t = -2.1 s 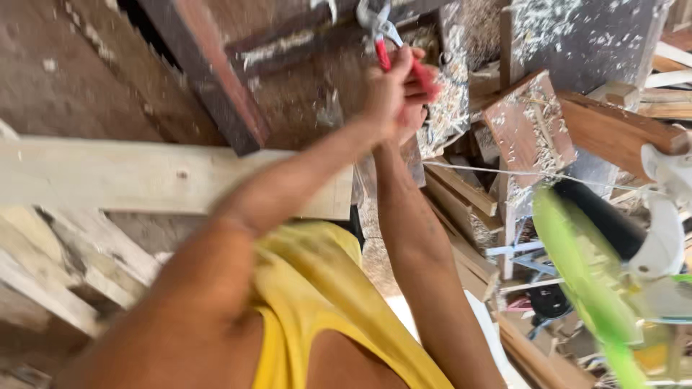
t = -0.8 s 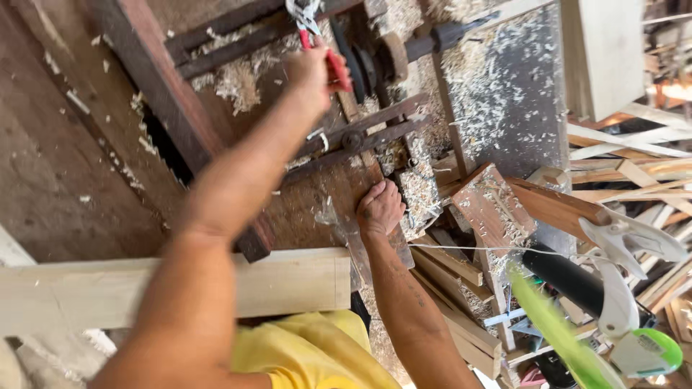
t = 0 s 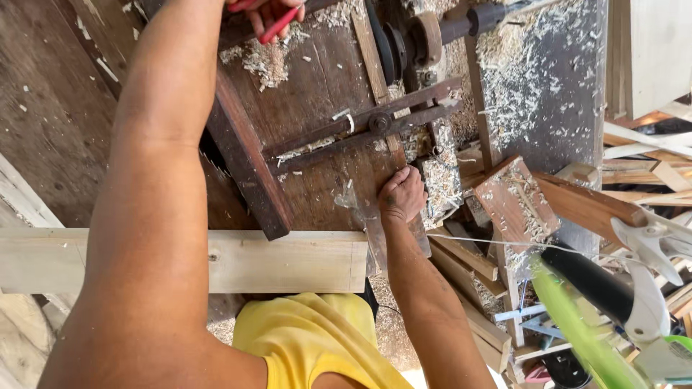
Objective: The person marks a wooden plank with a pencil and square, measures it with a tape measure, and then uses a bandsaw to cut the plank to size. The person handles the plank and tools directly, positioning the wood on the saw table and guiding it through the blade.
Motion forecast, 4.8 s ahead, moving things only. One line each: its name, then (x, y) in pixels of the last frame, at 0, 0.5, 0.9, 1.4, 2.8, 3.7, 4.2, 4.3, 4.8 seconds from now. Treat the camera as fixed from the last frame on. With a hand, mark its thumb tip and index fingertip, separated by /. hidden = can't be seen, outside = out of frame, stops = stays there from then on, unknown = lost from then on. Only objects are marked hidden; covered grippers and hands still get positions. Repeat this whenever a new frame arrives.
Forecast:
red-handled pliers: (265, 13) (384, 85) (306, 277) (291, 286) stops
left hand: (300, 15)/(296, 34) (396, 82)/(403, 99) (309, 286)/(303, 271) (269, 217)/(263, 209) (312, 129)/(313, 149) (296, 131)/(315, 142) outside outside (263, 27)/(250, 24)
right hand: (404, 168)/(405, 170) (407, 160)/(406, 168) (398, 148)/(413, 139) (383, 74)/(399, 86) (330, 126)/(324, 126) (313, 133)/(305, 137) (99, 169)/(71, 136) (155, 138)/(138, 108) (325, 0)/outside

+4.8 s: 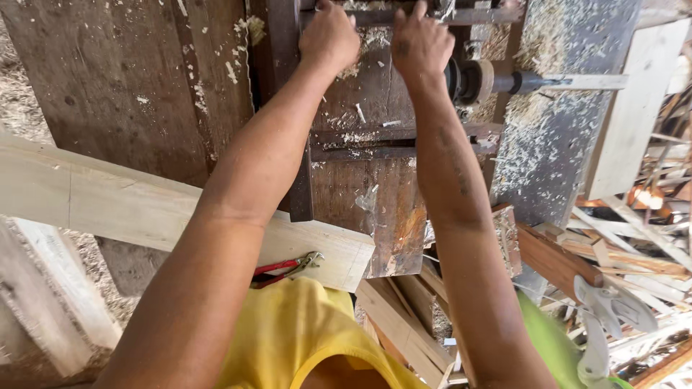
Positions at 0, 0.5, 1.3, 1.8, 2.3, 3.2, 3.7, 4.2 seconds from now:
dark wooden saw fence with slotted arms: (283, 65) (283, 65) (283, 65) (299, 85) (305, 88) (313, 83) (412, 85) (420, 88)
left hand: (344, 18)/(330, 10) outside/(370, 16) unknown
right hand: (402, 16)/(422, 14) (378, 8)/(364, 15) (223, 78)/(206, 60) (427, 121)/(432, 150) (426, 125)/(429, 148) (422, 142)/(434, 135) (431, 149)/(429, 141) (431, 143)/(442, 134)

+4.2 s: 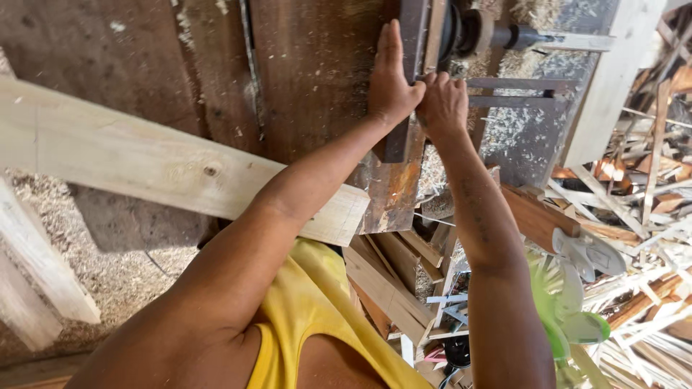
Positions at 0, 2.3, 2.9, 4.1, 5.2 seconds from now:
red-handled pliers: (287, 217) (287, 217) (291, 247) hidden (464, 356)
wide pale wooden plank: (157, 162) (155, 166) (216, 170) (222, 185) (213, 256)
dark wooden saw fence with slotted arms: (412, 38) (436, 80) hidden hidden (393, 258)
narrow pale wooden strip: hidden hidden (416, 386) (416, 386) (405, 334)
left hand: (416, 74)/(391, 19) (204, 124)/(196, 119) (206, 118)/(200, 112) (191, 164)/(145, 150) (377, 347)/(385, 336)
right hand: (423, 95)/(434, 86) (326, 97)/(365, 55) (286, 226)/(293, 213) (425, 313)/(430, 312) (401, 340)/(406, 332)

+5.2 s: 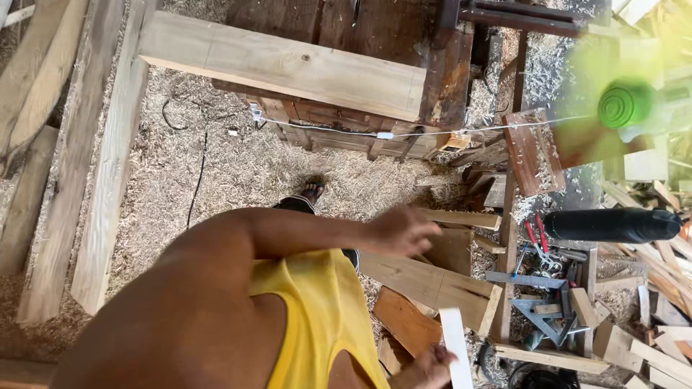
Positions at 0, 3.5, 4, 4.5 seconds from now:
narrow pale wooden strip: (457, 351) (336, 72) (340, 69) (351, 57)
left hand: (424, 242)/(434, 233) (306, 85)/(320, 56) (296, 67)/(300, 31) (329, 145)/(337, 124)

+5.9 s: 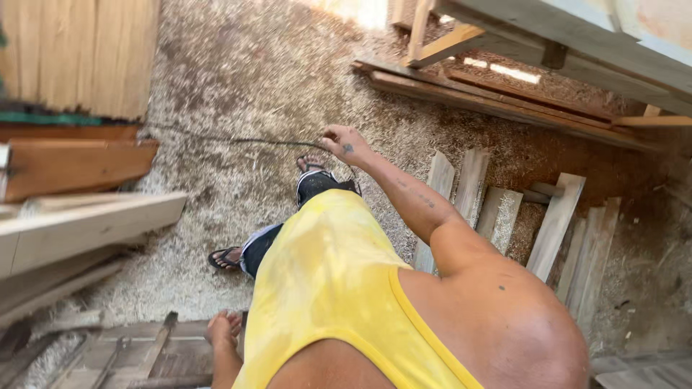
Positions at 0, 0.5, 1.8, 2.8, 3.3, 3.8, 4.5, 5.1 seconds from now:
tape measure: hidden hidden (305, 141) (73, 385) outside outside outside outside
left hand: (224, 298)/(227, 297) (233, 166)/(224, 165) (308, 171)/(298, 159) outside outside outside outside outside
right hand: (318, 134)/(318, 129) outside (331, 147)/(278, 131) (85, 324)/(79, 323) outside outside outside outside

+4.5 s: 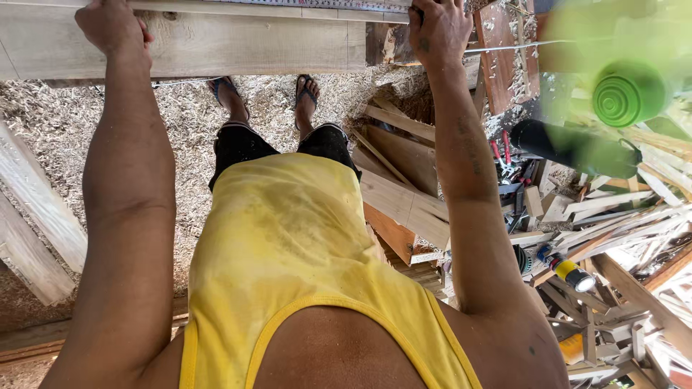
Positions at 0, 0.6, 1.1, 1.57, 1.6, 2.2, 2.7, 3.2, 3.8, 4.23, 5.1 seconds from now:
tape measure: (419, 13) (366, 40) (190, 179) (75, 331) (70, 340) outside outside outside outside outside outside
left hand: outside (31, 61)/(76, 66) (133, 325)/(145, 305) outside outside outside outside outside outside outside outside
right hand: (412, 9)/(416, 6) (359, 27)/(373, 28) (205, 144)/(203, 131) (89, 247)/(86, 232) (83, 258)/(80, 244) (124, 370)/(121, 358) (145, 375)/(137, 365) (146, 388)/(138, 387) outside outside (137, 355)/(141, 344)

